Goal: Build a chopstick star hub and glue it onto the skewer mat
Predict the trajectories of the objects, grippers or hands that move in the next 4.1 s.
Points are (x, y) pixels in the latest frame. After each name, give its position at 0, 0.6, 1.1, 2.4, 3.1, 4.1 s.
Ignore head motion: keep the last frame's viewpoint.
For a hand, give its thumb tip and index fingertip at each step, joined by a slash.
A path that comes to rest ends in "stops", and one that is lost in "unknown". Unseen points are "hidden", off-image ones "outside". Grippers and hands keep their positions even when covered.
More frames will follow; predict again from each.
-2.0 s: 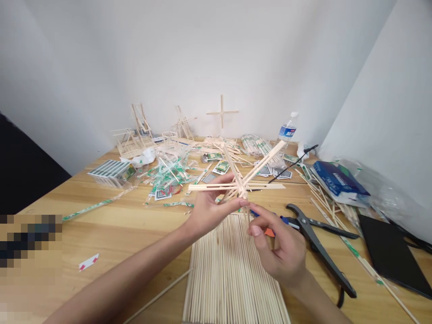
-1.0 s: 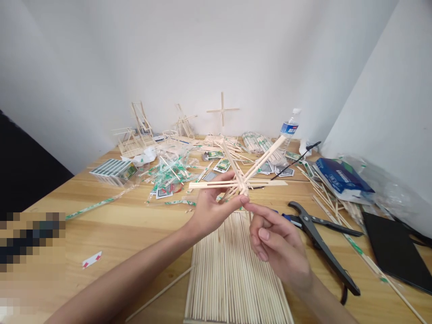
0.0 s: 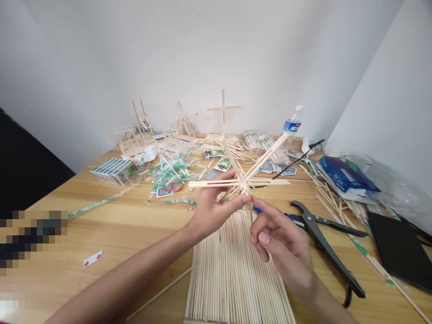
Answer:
right hand: (260, 231)/(254, 198) (257, 231)/(252, 198) (257, 233)/(253, 199) (251, 232)/(251, 198) (251, 234)/(252, 199) (248, 235)/(251, 197)

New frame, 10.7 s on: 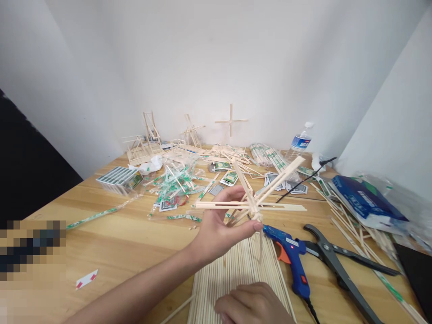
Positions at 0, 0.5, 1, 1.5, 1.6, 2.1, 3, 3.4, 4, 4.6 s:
left hand: (262, 224)/(248, 191) (260, 225)/(244, 185) (260, 224)/(242, 185) (263, 225)/(245, 189) (263, 226)/(245, 189) (264, 227)/(248, 191) (258, 228)/(249, 190) (233, 238)/(248, 197) (263, 232)/(254, 200) (267, 227)/(254, 197)
right hand: (224, 306)/(227, 318) (228, 302)/(229, 321) (269, 257)/(263, 250) (264, 226)/(266, 215) (262, 223)/(263, 213) (260, 217)/(258, 212) stops

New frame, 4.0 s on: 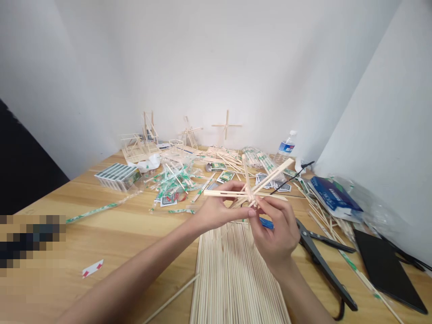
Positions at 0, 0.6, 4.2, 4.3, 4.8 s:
chopstick star hub: (250, 195) (250, 194) (247, 198) (248, 199) (246, 203)
right hand: (253, 204)/(254, 198) (255, 204)/(254, 197) (280, 213)/(277, 211) (278, 211)/(274, 217) (256, 212)/(248, 208)

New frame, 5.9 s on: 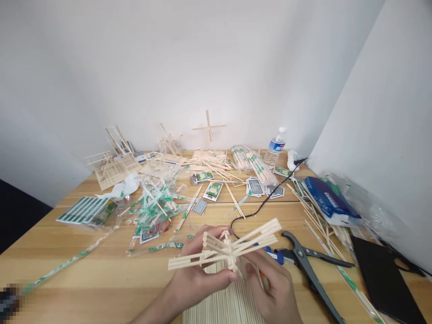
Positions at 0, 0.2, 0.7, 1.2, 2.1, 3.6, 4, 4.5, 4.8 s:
right hand: (248, 262)/(235, 248) (251, 263)/(236, 251) (246, 263)/(236, 263) (244, 254)/(238, 258) (247, 251)/(242, 257) (249, 260)/(238, 256) (249, 258)/(238, 257) (246, 251)/(235, 266) (246, 252)/(237, 265)

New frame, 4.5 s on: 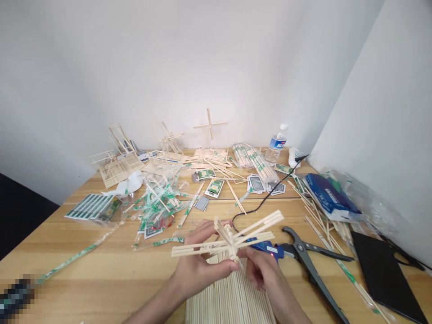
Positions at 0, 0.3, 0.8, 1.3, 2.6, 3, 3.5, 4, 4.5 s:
left hand: (239, 264)/(233, 229) (237, 264)/(230, 225) (236, 266)/(229, 227) (238, 266)/(230, 225) (235, 265)/(224, 224) (235, 265)/(225, 224) (237, 265)/(227, 224) (235, 259)/(228, 223) (239, 264)/(232, 232)
right hand: (247, 245)/(236, 259) (246, 246)/(238, 258) (241, 249)/(245, 260) (253, 243)/(259, 259) (258, 240)/(258, 250) (260, 239)/(260, 251) (252, 240)/(252, 248) (242, 246)/(240, 250) (238, 249)/(233, 255)

